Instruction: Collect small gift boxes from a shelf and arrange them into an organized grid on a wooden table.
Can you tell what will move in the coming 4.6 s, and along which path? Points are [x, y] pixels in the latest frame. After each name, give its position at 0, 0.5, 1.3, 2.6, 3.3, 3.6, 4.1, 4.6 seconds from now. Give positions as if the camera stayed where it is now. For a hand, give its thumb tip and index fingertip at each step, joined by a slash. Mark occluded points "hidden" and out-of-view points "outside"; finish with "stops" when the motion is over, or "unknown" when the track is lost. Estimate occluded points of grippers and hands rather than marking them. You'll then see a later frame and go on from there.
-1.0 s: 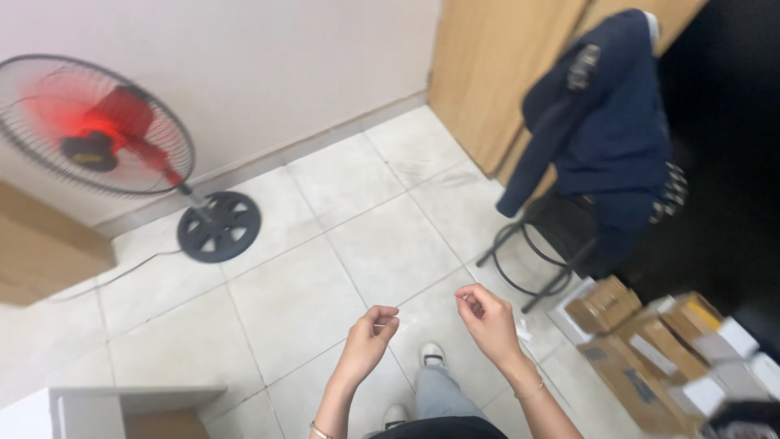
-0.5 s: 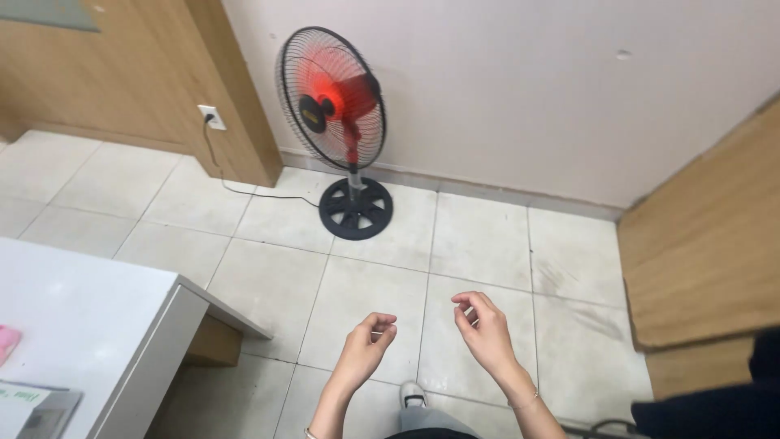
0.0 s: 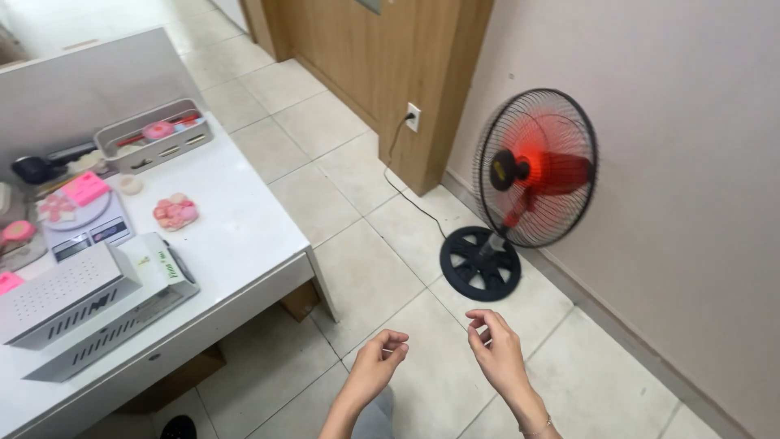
left hand: [406, 347]/[406, 341] [353, 215]/[355, 216] [305, 87]/[306, 91] outside outside outside outside outside
right hand: [470, 330]/[468, 316] [389, 207]/[386, 200] [337, 78]/[334, 78] outside outside outside outside outside

